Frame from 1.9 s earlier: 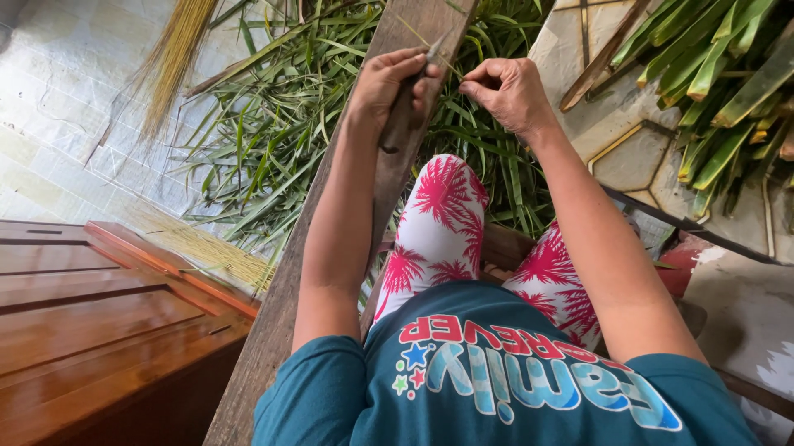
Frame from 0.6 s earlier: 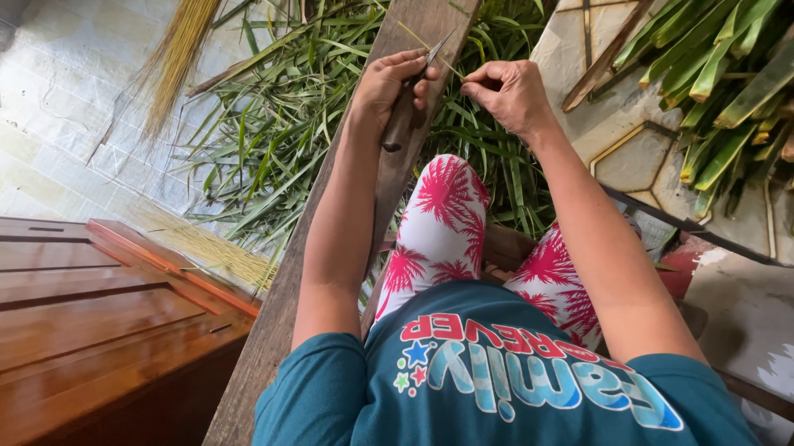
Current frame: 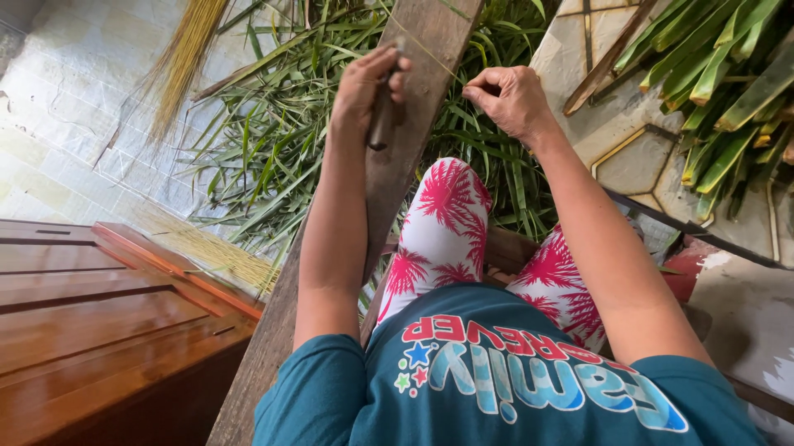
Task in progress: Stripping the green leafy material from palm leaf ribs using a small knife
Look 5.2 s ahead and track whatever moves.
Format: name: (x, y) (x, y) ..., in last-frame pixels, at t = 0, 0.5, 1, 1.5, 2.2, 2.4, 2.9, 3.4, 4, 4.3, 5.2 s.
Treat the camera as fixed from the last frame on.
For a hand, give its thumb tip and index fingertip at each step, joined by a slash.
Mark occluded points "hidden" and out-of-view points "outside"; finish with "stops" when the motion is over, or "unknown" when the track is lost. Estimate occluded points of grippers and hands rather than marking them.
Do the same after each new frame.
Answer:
small wooden-handled knife: (386, 94) (420, 103) (403, 94) (365, 88) (412, 103) (398, 92) (366, 73) (421, 105) (388, 85) (354, 69) (399, 94)
thin palm leaf rib: (419, 46) (422, 40) (413, 40) (407, 40) (414, 35) (410, 39) (409, 39) (421, 38) (408, 46) (399, 37) (408, 39)
left hand: (392, 53)/(400, 39) (439, 74)/(446, 66) (415, 63)/(421, 53) (364, 49)/(371, 34) (429, 72)/(437, 62) (411, 64)/(419, 51) (356, 39)/(359, 23) (440, 81)/(448, 72) (393, 55)/(401, 41) (341, 39)/(343, 21) (408, 62)/(415, 48)

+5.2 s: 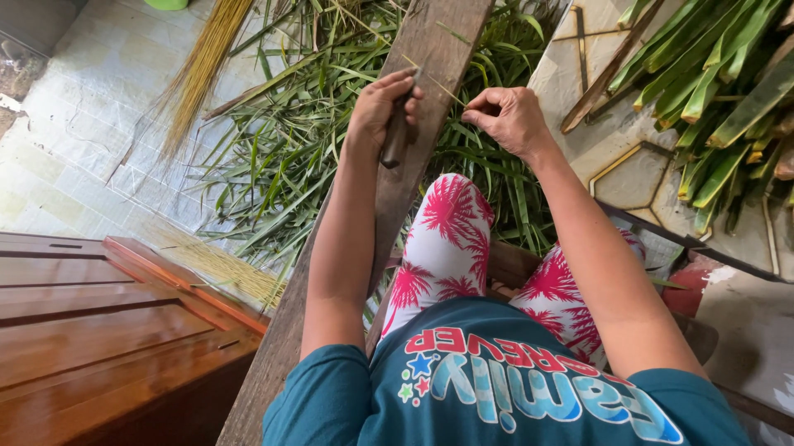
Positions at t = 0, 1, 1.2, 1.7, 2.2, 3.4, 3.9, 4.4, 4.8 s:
small wooden-handled knife: (402, 113) (407, 114) (426, 119) (426, 116) (403, 108) (428, 117) (370, 93) (429, 121) (421, 119)
thin palm leaf rib: (411, 62) (415, 57) (422, 57) (421, 58) (401, 54) (418, 45) (406, 66) (415, 53) (414, 54)
left hand: (410, 82)/(417, 70) (417, 79)/(426, 66) (443, 95)/(451, 85) (438, 91)/(443, 84) (408, 77)/(411, 65) (443, 92)/(449, 83) (362, 60)/(365, 46) (446, 99)/(451, 88) (432, 88)/(437, 80)
right hand: (460, 117)/(464, 112) (464, 110)/(468, 112) (465, 107)/(468, 112) (465, 104)/(467, 106) (463, 109)/(468, 112) (469, 101)/(470, 111) (464, 115)/(471, 123) (469, 105)/(468, 107) (470, 108)/(469, 111)

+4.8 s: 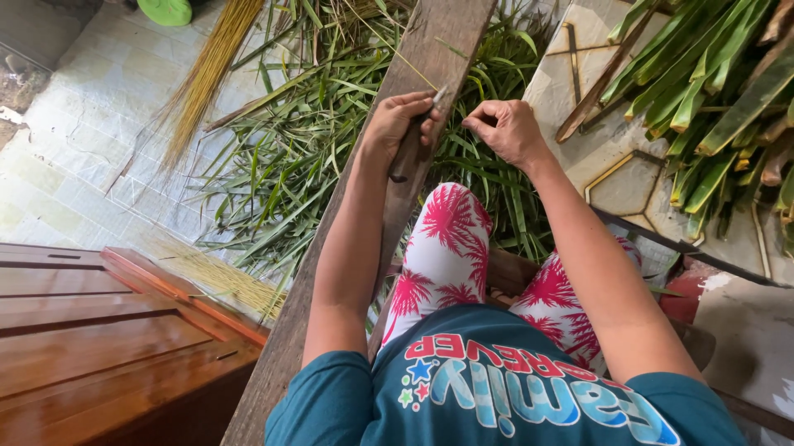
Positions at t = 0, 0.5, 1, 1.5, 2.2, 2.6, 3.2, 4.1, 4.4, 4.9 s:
small wooden-handled knife: (419, 130) (367, 101) (420, 132) (364, 98) (342, 133) (337, 94) (347, 113) (412, 121) (433, 129) (447, 135)
thin palm leaf rib: (413, 68) (406, 67) (413, 62) (408, 61) (438, 48) (443, 45) (441, 45) (409, 62) (437, 44) (440, 46)
left hand: (430, 101)/(435, 93) (357, 76)/(360, 61) (436, 107)/(445, 99) (353, 75)/(355, 57) (366, 95)/(371, 92) (357, 105)/(343, 109) (375, 94)/(376, 93) (431, 77)/(429, 80) (446, 98)/(459, 96) (462, 109)/(467, 103)
right hand: (467, 119)/(466, 122) (463, 121)/(468, 127) (464, 117)/(468, 126) (464, 117)/(469, 128) (471, 103)/(474, 117) (474, 102)/(476, 115) (473, 105)/(474, 113) (468, 119)/(466, 117) (476, 109)/(475, 110) (477, 108)/(479, 109)

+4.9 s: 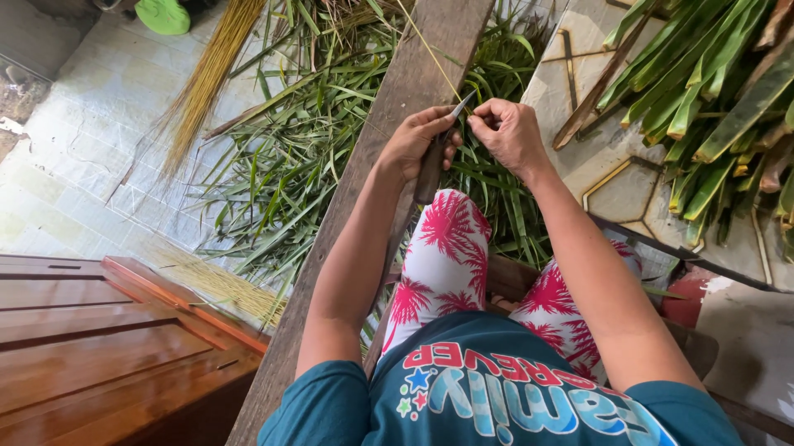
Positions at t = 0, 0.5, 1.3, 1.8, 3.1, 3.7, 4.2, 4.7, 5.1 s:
small wooden-handled knife: (440, 144) (448, 151) (441, 144) (396, 122) (436, 143) (408, 141) (415, 137) (434, 143) (424, 138)
thin palm leaf rib: (432, 56) (428, 66) (421, 64) (395, 72) (406, 66) (411, 61) (400, 70) (409, 65) (405, 74)
left hand: (455, 118)/(460, 112) (462, 124)/(467, 114) (453, 117)/(457, 113) (395, 87)/(403, 80) (450, 116)/(453, 110) (418, 108)/(422, 95) (422, 105)/(425, 96) (449, 117)/(453, 107) (435, 112)/(439, 104)
right hand: (470, 117)/(472, 117) (473, 121)/(475, 120) (466, 124)/(469, 122) (461, 133)/(465, 133) (462, 124)/(468, 118) stops

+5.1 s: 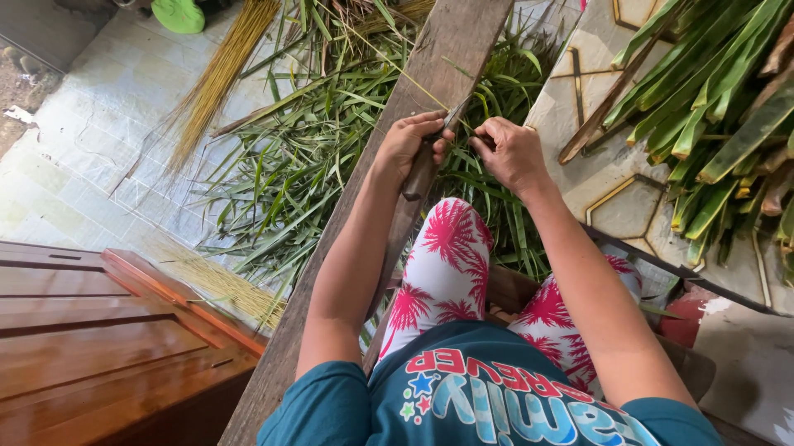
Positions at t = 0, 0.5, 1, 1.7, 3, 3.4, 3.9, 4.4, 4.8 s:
small wooden-handled knife: (431, 146) (436, 147) (393, 122) (433, 146) (427, 142) (461, 163) (457, 158) (450, 155) (431, 145)
thin palm leaf rib: (416, 83) (414, 83) (410, 85) (416, 79) (422, 68) (433, 73) (422, 71) (421, 72) (406, 75)
left hand: (443, 122)/(447, 114) (451, 124)/(454, 116) (389, 95)/(389, 84) (447, 124)/(453, 117) (436, 111)/(440, 97) (472, 136)/(475, 127) (470, 130)/(472, 127) (462, 125)/(462, 125) (440, 112)/(440, 107)

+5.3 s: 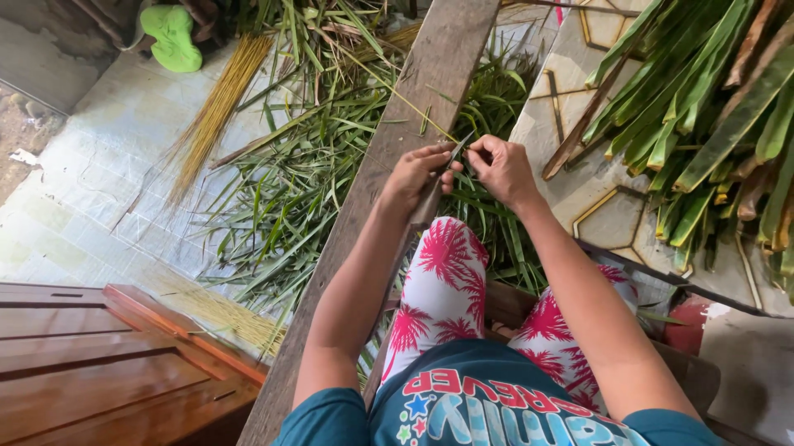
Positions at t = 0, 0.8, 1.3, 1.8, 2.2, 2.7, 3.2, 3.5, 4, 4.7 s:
small wooden-handled knife: (440, 177) (437, 166) (417, 172) (426, 169) (422, 171) (442, 177) (394, 152) (417, 170) (436, 177) (450, 188)
thin palm leaf rib: (404, 100) (404, 111) (407, 100) (403, 109) (422, 89) (415, 89) (406, 109) (467, 84) (568, 55) (578, 196)
left hand: (448, 155)/(451, 146) (439, 145)/(442, 143) (417, 137)/(415, 128) (431, 143)/(434, 136) (426, 138)/(427, 128) (452, 151)/(457, 141) (383, 126)/(383, 116) (419, 129)/(425, 130) (458, 148)/(454, 154) (460, 156)/(469, 147)
right hand: (465, 151)/(467, 152) (461, 158)/(467, 163) (465, 155)/(469, 155) (464, 154)/(466, 157) (474, 149)/(475, 149) (473, 151)/(473, 152) (477, 153)/(475, 156) (496, 129)/(492, 134) (505, 123)/(509, 118) (474, 152)/(482, 141)

